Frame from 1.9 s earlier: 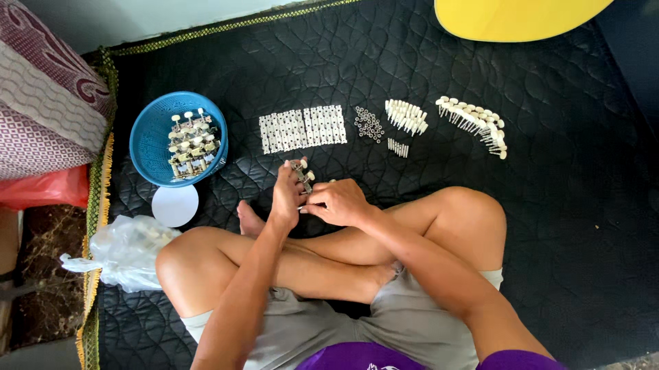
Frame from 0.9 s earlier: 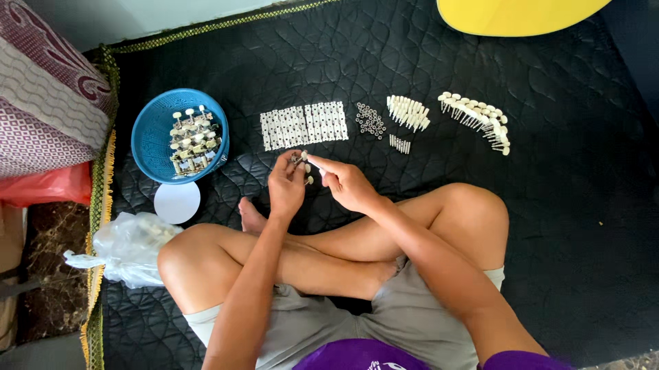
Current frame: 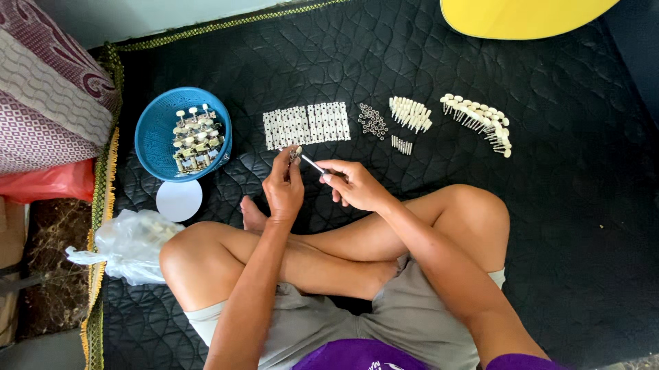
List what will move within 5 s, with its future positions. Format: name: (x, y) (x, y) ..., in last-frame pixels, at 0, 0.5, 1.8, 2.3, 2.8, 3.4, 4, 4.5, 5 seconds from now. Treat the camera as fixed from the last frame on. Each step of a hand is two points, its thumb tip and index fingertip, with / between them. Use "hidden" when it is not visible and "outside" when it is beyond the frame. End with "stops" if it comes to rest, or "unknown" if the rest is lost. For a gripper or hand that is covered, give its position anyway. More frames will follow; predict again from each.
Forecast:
metal guitar tuner strip: (292, 161) (294, 161) (294, 167) (296, 165) (294, 165) (304, 168) stops
tuning key with cream knob: (298, 151) (299, 154) hidden hidden hidden (309, 162) stops
left hand: (293, 161)/(292, 147) (293, 162)/(297, 149) (296, 167)/(304, 156) (300, 166)/(301, 149) (297, 166)/(298, 152) (305, 170)/(304, 158) stops
right hand: (327, 177)/(316, 163) (326, 178)/(314, 166) (319, 182)/(314, 170) (324, 180)/(322, 164) (324, 180)/(325, 167) (335, 176)/(330, 178) (330, 179)/(322, 171) (326, 178)/(327, 166) (332, 174)/(328, 172)

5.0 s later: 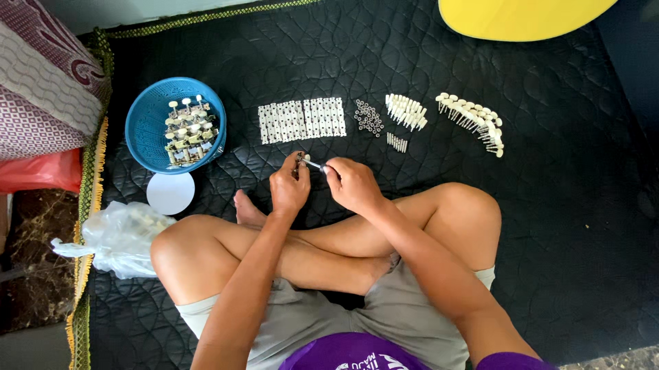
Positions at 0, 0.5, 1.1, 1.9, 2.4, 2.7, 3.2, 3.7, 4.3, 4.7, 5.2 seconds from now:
metal guitar tuner strip: (299, 164) (299, 165) (299, 164) (300, 164) (301, 165) (302, 165) (303, 165) (301, 166) (317, 191) (319, 203) (315, 205)
black-handled screwdriver: (324, 169) (326, 167) (327, 166) (326, 169) (327, 169) (327, 171) (327, 171) (330, 168) (343, 198) stops
tuning key with cream knob: (306, 157) (307, 157) (307, 158) (309, 158) (309, 159) (310, 159) (311, 160) (310, 161) (328, 179) (334, 191) (331, 194)
left hand: (301, 164)/(300, 153) (302, 165)/(303, 155) (304, 164)/(304, 155) (304, 165)/(304, 154) (304, 165)/(305, 155) (305, 165)/(306, 155) (304, 164)/(305, 154) (305, 163)/(306, 154) (326, 178)/(332, 174) (332, 189)/(339, 184) (329, 195)/(338, 188)
right hand: (329, 169)/(325, 167) (329, 171)/(322, 164) (333, 166)/(329, 166) (328, 171)/(322, 167) (325, 174)/(321, 165) (330, 174)/(321, 167) (326, 177)/(318, 166) (335, 171)/(328, 167) (342, 170)/(341, 166) (333, 182)/(328, 187) (329, 186)/(324, 187)

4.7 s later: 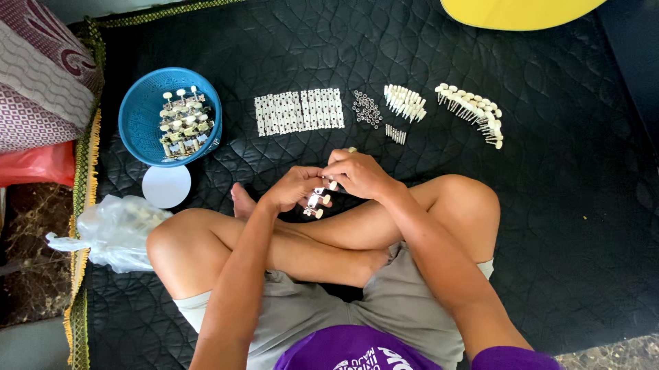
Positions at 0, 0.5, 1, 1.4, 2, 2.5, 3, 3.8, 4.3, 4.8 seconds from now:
metal guitar tuner strip: (316, 196) (313, 199) (314, 195) (316, 191) (315, 188) (313, 188) (314, 176) (304, 163) stops
tuning key with cream knob: (332, 185) (328, 187) (328, 186) (330, 181) (328, 178) (328, 179) (324, 164) (310, 147) stops
left hand: (330, 183)/(337, 177) (327, 189)/(336, 182) (325, 192)/(332, 185) (327, 186)/(335, 178) (325, 183)/(333, 176) (322, 181)/(332, 174) (323, 171)/(328, 156) (310, 153)/(313, 140) stops
right hand: (330, 175)/(325, 180) (327, 179)/(321, 180) (328, 168)/(325, 168) (374, 103)/(371, 103) (362, 127)/(368, 128) (361, 128)/(367, 125) (323, 159)/(319, 158) (405, 129)/(402, 130) stops

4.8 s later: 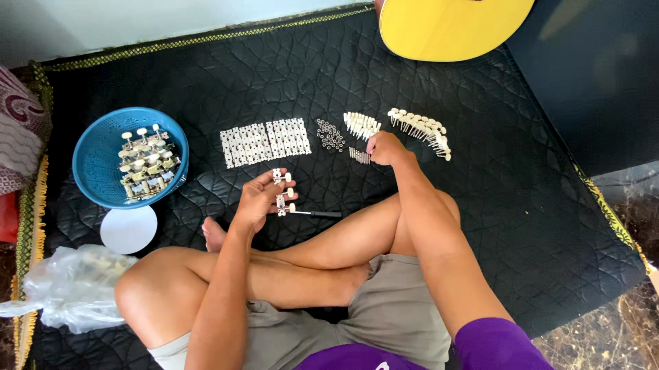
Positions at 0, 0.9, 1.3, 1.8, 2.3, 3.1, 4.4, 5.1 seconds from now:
tuning key with cream knob: (285, 177) (292, 178) (293, 179) (294, 180) (296, 182) (427, 103) (438, 128) hidden
left hand: (285, 183)/(287, 170) (290, 190)/(292, 173) (290, 192)/(294, 181) (290, 190)/(294, 184) (294, 186)/(295, 173) (294, 190)/(289, 178) (293, 192)/(290, 178) (288, 191)/(284, 175)
right hand: (372, 156)/(366, 154) (327, 159)/(323, 158) (294, 190)/(291, 183) (295, 181)/(298, 179) (297, 182)/(294, 180) (426, 103)/(427, 100) (442, 129)/(439, 126) (347, 137)/(339, 133)

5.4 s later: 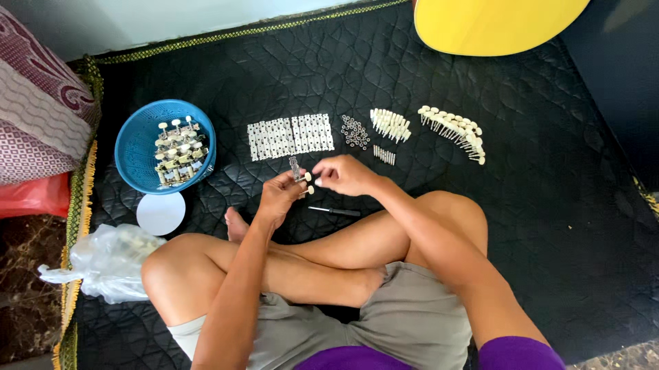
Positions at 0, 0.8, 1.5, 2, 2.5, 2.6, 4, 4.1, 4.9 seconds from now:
metal guitar tuner strip: (299, 176) (282, 173) stops
black-handled screwdriver: (335, 211) (319, 191) (311, 178) (314, 183) (310, 179) stops
left hand: (307, 185)/(304, 172) (290, 176)/(287, 162) (293, 175)/(288, 161) (295, 175)/(290, 163) stops
right hand: (320, 183)/(313, 174) (322, 197)/(315, 191) (312, 181)/(303, 176) (314, 180)/(309, 190) (311, 185)/(301, 176) (309, 186)/(302, 178) (312, 182)/(306, 176) stops

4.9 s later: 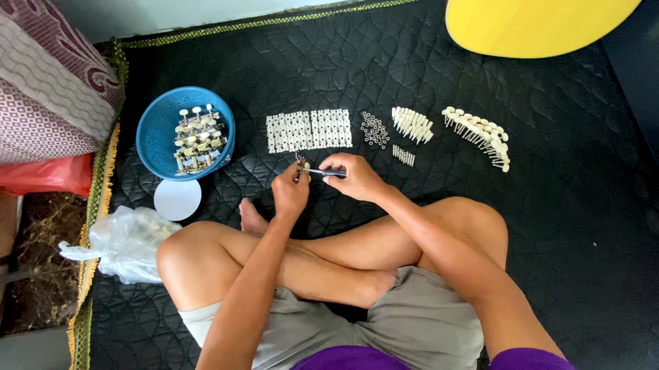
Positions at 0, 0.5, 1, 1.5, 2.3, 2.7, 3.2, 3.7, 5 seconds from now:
right hand: (327, 178)/(321, 167) (331, 174)/(323, 172) (330, 177)/(323, 180) (332, 180)/(324, 177) (331, 183)/(324, 179) (332, 184)/(325, 183) (329, 187)/(324, 178) stops

